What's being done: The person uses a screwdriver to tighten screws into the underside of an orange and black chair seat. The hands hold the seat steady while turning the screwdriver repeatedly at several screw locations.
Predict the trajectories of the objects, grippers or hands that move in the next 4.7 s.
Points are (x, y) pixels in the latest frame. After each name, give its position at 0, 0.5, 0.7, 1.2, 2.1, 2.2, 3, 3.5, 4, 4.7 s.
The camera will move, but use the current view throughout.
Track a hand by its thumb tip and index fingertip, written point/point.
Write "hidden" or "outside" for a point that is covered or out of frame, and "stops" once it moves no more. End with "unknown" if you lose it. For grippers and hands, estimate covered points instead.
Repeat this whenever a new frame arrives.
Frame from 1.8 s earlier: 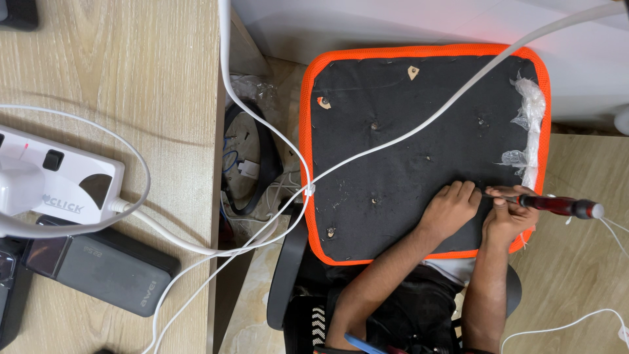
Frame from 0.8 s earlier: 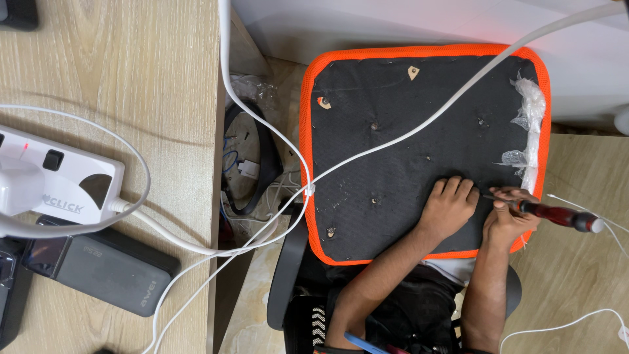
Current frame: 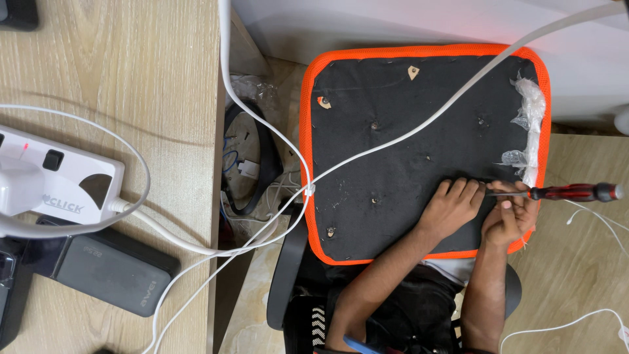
red and black screwdriver: (552, 193) (544, 211) (549, 191) (544, 210) (545, 213) (547, 209) (548, 190) (550, 195) (553, 209) (557, 206)
right hand: (505, 199)/(522, 183) (492, 196)/(512, 190) (499, 201)/(511, 186) (493, 196)/(512, 192) (495, 198)/(505, 190) (496, 197)/(504, 192) (493, 197)/(508, 189) (503, 196)/(513, 190) (495, 196)/(508, 197) (502, 194)/(509, 192)

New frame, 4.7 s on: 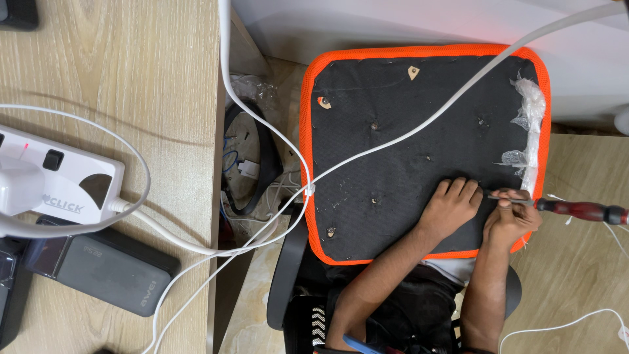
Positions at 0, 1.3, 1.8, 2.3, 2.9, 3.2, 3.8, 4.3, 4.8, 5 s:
red and black screwdriver: (556, 206) (558, 198) (559, 201) (556, 213) (557, 214) (555, 214) (552, 215) (548, 216) (548, 215) (557, 221)
left hand: (474, 196)/(473, 189) (478, 196)/(473, 193) (479, 196)/(474, 193) (474, 193)/(473, 188) (471, 193)/(474, 183) (470, 195)/(471, 186) (470, 197)/(469, 189) (472, 198)/(471, 191) (472, 198)/(472, 190) (463, 189)/(476, 171)

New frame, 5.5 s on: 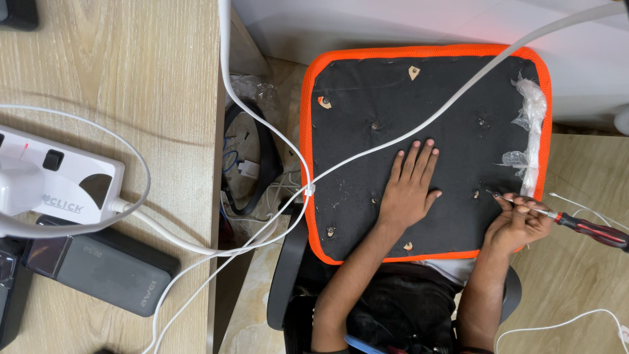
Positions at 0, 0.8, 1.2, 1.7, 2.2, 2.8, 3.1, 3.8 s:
red and black screwdriver: (562, 218) (561, 220) (562, 228) (553, 232) (496, 198) (486, 200) (480, 205) (477, 209)
orange and black chair seat: (426, 154) (433, 153) (446, 153) (461, 159) stops
left hand: (442, 190)/(434, 149) (445, 211)/(441, 168) (450, 214)/(451, 170) (453, 208)/(466, 176) (411, 195)/(408, 194) (411, 194)/(407, 194) (412, 197)/(408, 193) (412, 193)/(409, 189)
right hand: (524, 200)/(529, 201) (521, 204)/(526, 205) (524, 210)/(527, 211) (511, 213)/(516, 216) (451, 190)/(453, 189) (441, 194)/(443, 192) (437, 196)/(439, 196) (434, 196)/(436, 194)

